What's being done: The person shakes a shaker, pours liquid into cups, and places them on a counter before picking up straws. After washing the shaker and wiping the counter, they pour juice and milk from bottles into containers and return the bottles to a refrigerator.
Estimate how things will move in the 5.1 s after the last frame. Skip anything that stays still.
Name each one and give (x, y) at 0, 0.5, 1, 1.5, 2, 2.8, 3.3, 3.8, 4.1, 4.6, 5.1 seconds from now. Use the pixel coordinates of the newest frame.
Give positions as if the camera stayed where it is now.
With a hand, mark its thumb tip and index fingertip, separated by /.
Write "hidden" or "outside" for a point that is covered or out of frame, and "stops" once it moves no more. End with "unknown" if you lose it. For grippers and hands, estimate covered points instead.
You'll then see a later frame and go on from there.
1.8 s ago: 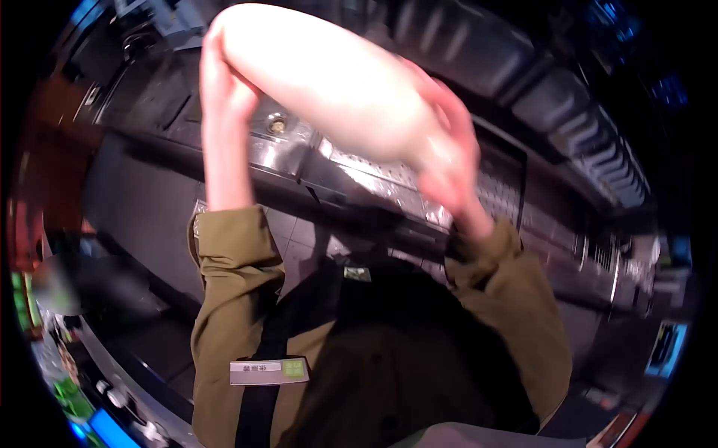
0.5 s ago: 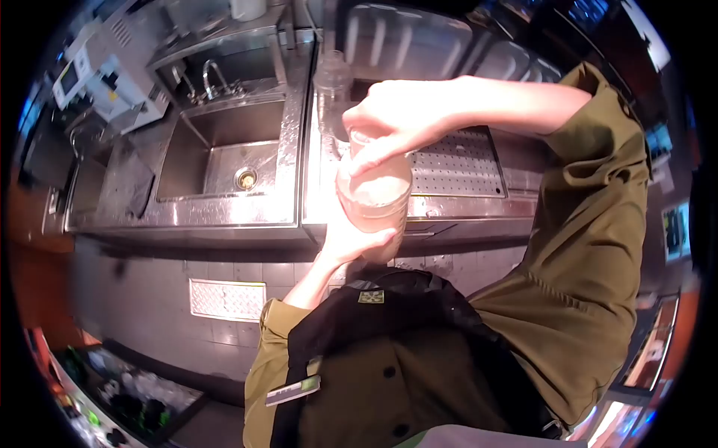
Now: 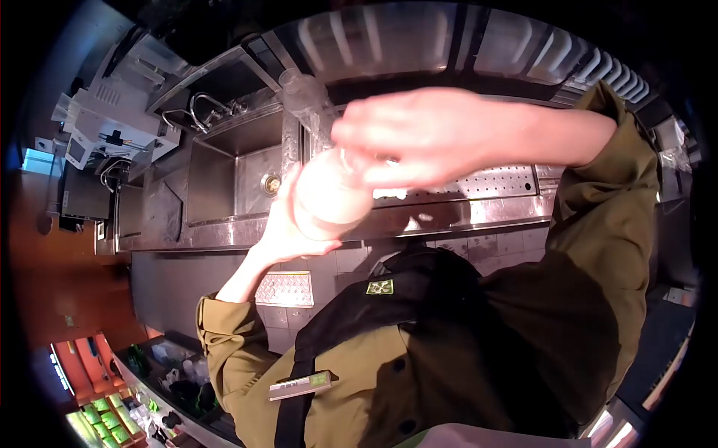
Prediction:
clear plastic shaker with measuring marks: (333, 196) (301, 202) (288, 193) (289, 203) (286, 208) (286, 206) (291, 201) (295, 197) (288, 198) (288, 196) (296, 194)
small clear shaker cap: (357, 155) (453, 153) (446, 157) stops
clear plastic cup with tapioca pearls: hidden (397, 147) (397, 147) (397, 147) (397, 147) (396, 155) (394, 156) (389, 158) (385, 160) (383, 163) (363, 174)
left hand: (335, 249)/(291, 166) (307, 205)/(295, 156) (303, 185)/(302, 151) (307, 180)/(309, 165) (302, 179)/(307, 170) (303, 180)/(303, 166) (307, 182)/(304, 165) (310, 186)/(308, 157) (299, 195)/(295, 157) (294, 200)/(288, 157) (301, 218)/(278, 169)
right hand: (388, 153)/(361, 149) (444, 158)/(462, 136) (366, 185)/(370, 160) (347, 175)/(356, 150) (415, 175)/(428, 161) (400, 175)/(413, 145) (399, 177)/(410, 148) (396, 178)/(406, 149) (394, 181)/(402, 152) (392, 183)/(398, 153) (377, 193)/(377, 160)

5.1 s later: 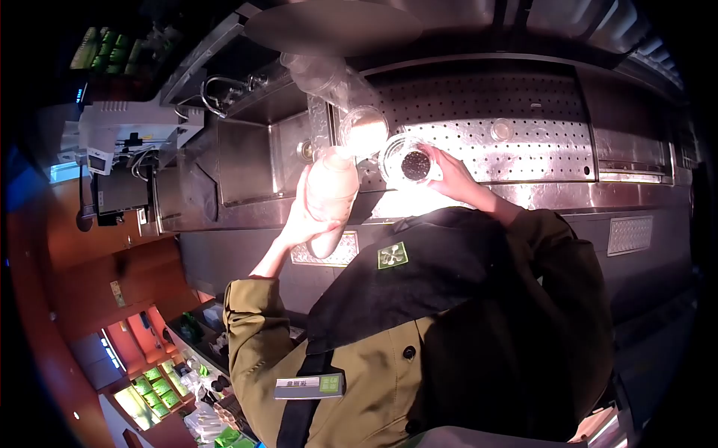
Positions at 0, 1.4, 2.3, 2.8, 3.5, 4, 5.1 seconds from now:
clear plastic shaker with measuring marks: (331, 196) (332, 246) (333, 246) (332, 238) (320, 240) (323, 239) (315, 242)
clear plastic cup with tapioca pearls: (407, 162) (399, 175) (396, 180) (393, 181) (393, 181) (391, 181) (387, 180)
left hand: (338, 226)/(309, 166) (349, 239)/(350, 185) (355, 235)/(357, 187) (359, 239)/(370, 190) (334, 241)/(344, 186) (338, 246)/(343, 187) (328, 257)/(332, 183)
right hand: (424, 183)/(423, 145) (420, 192)/(418, 152) (416, 197)/(409, 156) (413, 196)/(412, 162) (411, 200)/(407, 162) stops

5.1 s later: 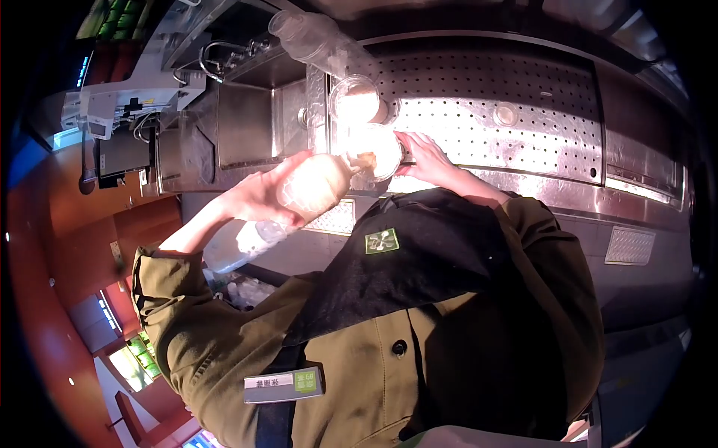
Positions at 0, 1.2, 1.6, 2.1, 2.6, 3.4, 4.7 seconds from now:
clear plastic shaker with measuring marks: (283, 209) (297, 165) (271, 160) (249, 134) (241, 124) (247, 108) (263, 139)
left hand: (293, 225)/(306, 151) (306, 186)/(282, 123) (289, 168)/(292, 101) (270, 150)/(303, 77) (266, 142)/(312, 73) (272, 130)/(320, 66) (281, 155)/(292, 85)
right hand: (396, 175)/(395, 132) (400, 168)/(395, 135) (391, 128)/(390, 92) (370, 126)/(375, 81) (374, 124)/(377, 89) (385, 123)/(379, 90) (385, 124)/(380, 92)

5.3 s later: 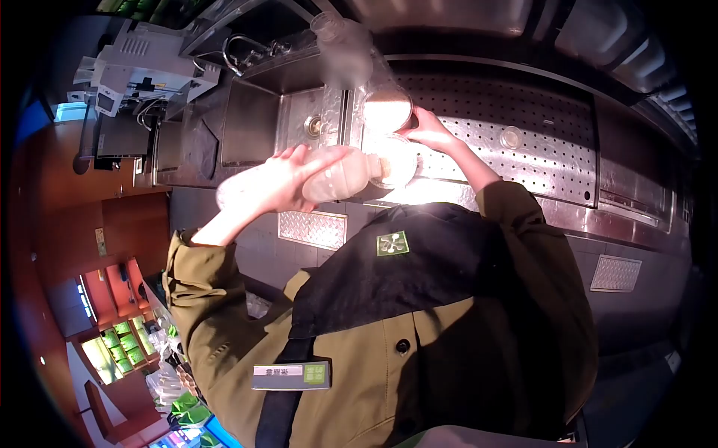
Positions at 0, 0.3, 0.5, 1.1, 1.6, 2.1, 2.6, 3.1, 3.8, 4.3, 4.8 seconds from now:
clear plastic shaker with measuring marks: (297, 181) (281, 169) (273, 156) (262, 136) (245, 134) (254, 140) (288, 152) (321, 164) (312, 87) (330, 84) (334, 87)
clear plastic cup with tapioca pearls: (387, 112) (391, 112) (394, 114) (400, 119) (400, 119) (400, 119) (400, 119) (400, 119) (368, 115) (407, 104) (453, 121)
left hand: (307, 205)/(341, 146) (302, 194)/(362, 140) (302, 182)/(373, 129) (287, 169)/(389, 118) (268, 168)/(377, 117) (273, 174)/(373, 124) (302, 180)/(375, 142) (318, 197)/(335, 141) (341, 102)/(268, 95) (353, 103)/(278, 94) (419, 192)/(361, 166)
right hand: (398, 134)/(397, 108) (400, 136)/(399, 109) (406, 136)/(408, 102) (434, 169)/(428, 132) (432, 165)/(429, 130) (430, 163)/(431, 132) (430, 159)/(431, 133) (429, 155)/(432, 125) (380, 132)/(386, 93) (412, 124)/(422, 102) (449, 142)/(470, 104)

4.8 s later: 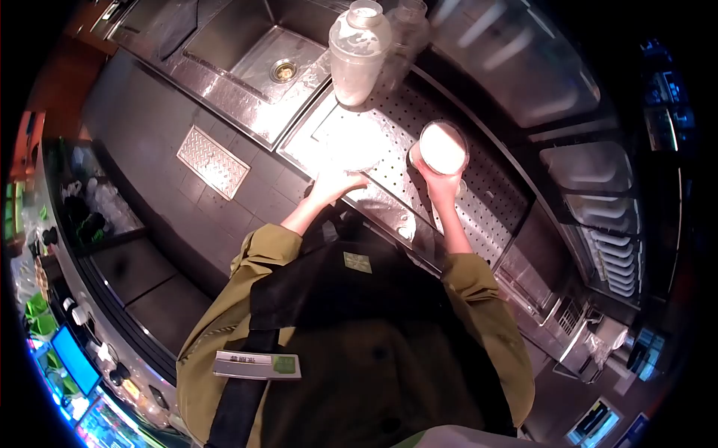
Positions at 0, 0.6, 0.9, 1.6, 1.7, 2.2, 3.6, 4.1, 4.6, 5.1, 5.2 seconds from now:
clear plastic cup with tapioca pearls: (442, 150) (397, 170) (249, 190) (86, 294) (84, 310) (140, 405) outside outside outside stops
clear plastic cup with tapioca pearls: (355, 146) (315, 162) (204, 238) (112, 344) (115, 355) (182, 429) outside outside outside stops
left hand: (367, 186)/(328, 133) (323, 189)/(310, 172) (219, 249)/(177, 239) (114, 338)/(113, 356) (115, 346)/(118, 367) (173, 419)/(193, 441) outside outside outside outside outside
right hand: (416, 161)/(451, 144) (380, 189)/(416, 153) (264, 210)/(275, 162) (100, 292)/(87, 277) (98, 307)/(83, 295) (150, 400)/(138, 401) outside outside outside outside outside

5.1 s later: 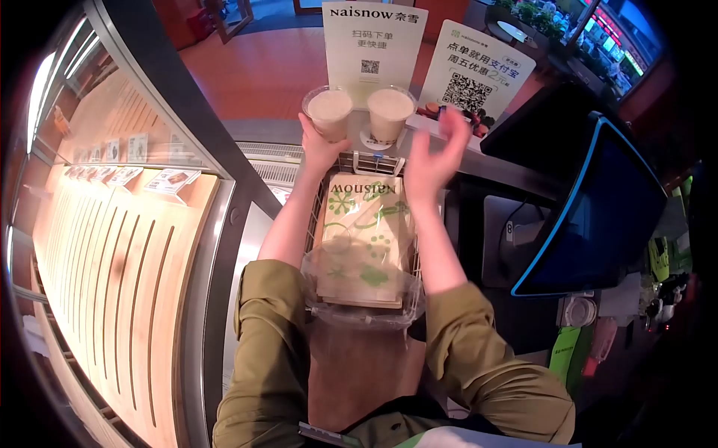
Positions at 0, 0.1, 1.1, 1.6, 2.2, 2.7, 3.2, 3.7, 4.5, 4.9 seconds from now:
clear plastic cup with tapioca pearls: (329, 113) (328, 113) (330, 114) (333, 107) (515, 343) hidden hidden hidden hidden hidden
white Naisnow QR code sign: (371, 56) (367, 56) (449, 66) (456, 72) (643, 245) hidden hidden hidden hidden hidden
left hand: (348, 139)/(301, 114) (348, 146)/(305, 120) (346, 144)/(309, 118) (342, 136)/(314, 118) (512, 382)/(507, 354) unknown
right hand: (415, 125)/(445, 101) (388, 16)/outside (460, 30)/(452, 19) (476, 42)/(471, 22) unknown

